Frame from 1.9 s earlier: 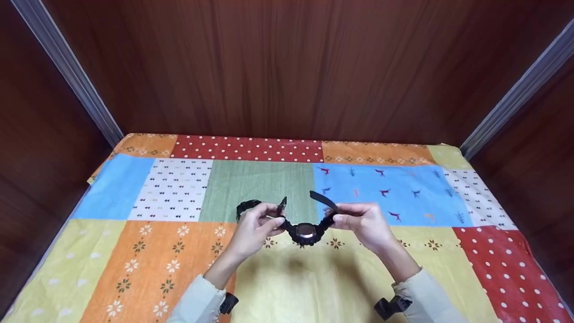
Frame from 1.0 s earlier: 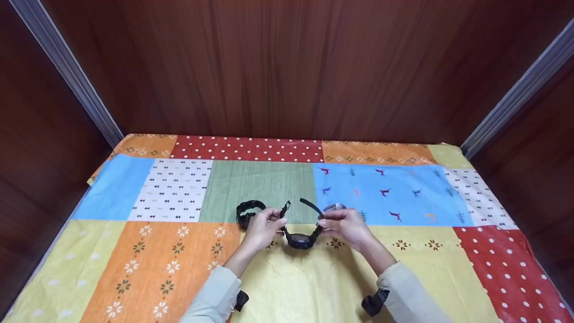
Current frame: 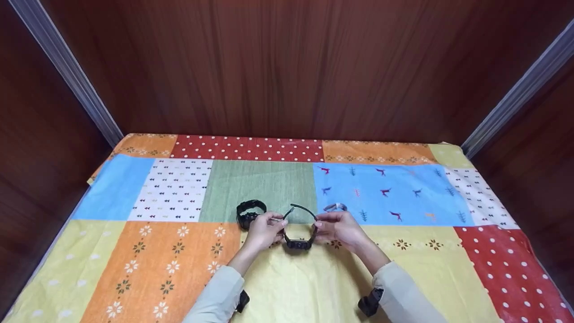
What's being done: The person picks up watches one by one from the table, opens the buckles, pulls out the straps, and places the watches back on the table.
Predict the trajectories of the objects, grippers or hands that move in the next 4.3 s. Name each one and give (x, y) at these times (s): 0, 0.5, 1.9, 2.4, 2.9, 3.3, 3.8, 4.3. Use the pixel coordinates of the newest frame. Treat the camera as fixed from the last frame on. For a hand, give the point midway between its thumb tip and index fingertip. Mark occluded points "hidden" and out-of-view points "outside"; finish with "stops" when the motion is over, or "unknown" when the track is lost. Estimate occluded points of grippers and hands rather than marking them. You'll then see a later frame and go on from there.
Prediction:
left hand: (290, 218) (287, 220) (285, 213) (298, 213) (311, 215) (318, 215) (329, 214) (334, 213)
right hand: (320, 220) (323, 221) (350, 215) (353, 215) stops

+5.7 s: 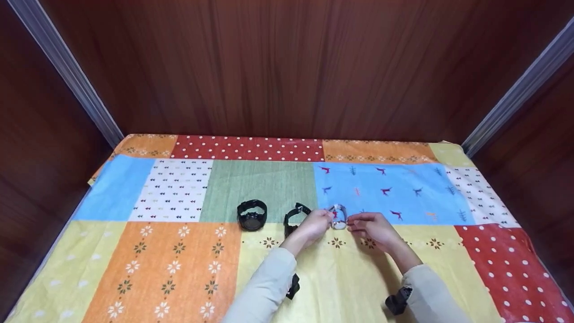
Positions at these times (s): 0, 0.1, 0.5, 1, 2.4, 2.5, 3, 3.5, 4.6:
white-strap wristwatch: (338, 217) (339, 218) (339, 222) (337, 215) (310, 213) (309, 212) (309, 213) (311, 213) (310, 220)
left hand: (337, 216) (339, 218) (338, 222) (333, 211) (305, 208) (304, 208) (305, 212) (304, 212) (310, 218)
right hand: (356, 220) (356, 220) (357, 219) (353, 213) (328, 211) (327, 212) (326, 212) stops

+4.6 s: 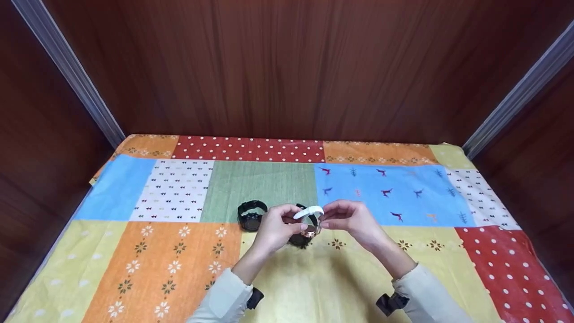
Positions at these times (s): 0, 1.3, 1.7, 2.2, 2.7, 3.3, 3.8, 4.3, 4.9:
left hand: (310, 219) (321, 221) (321, 222) (318, 221) (315, 222) (311, 224) (312, 224) (320, 221) (320, 222)

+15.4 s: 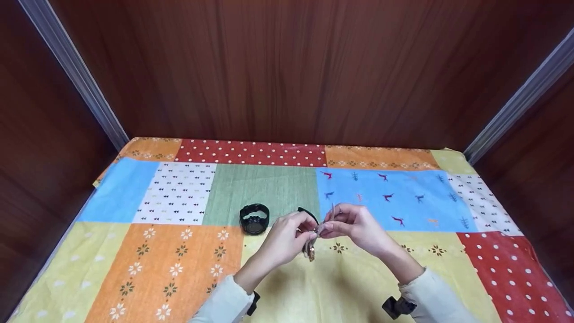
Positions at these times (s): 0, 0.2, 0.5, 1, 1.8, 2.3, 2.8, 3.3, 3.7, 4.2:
left hand: (320, 229) (321, 230) (322, 232) (322, 231) (318, 230) (317, 231) (319, 230) (319, 226) (314, 220) (308, 214)
right hand: (329, 222) (329, 223) (328, 223) (328, 223) (331, 220) (329, 221) (325, 228) (323, 233) (326, 227) (332, 221)

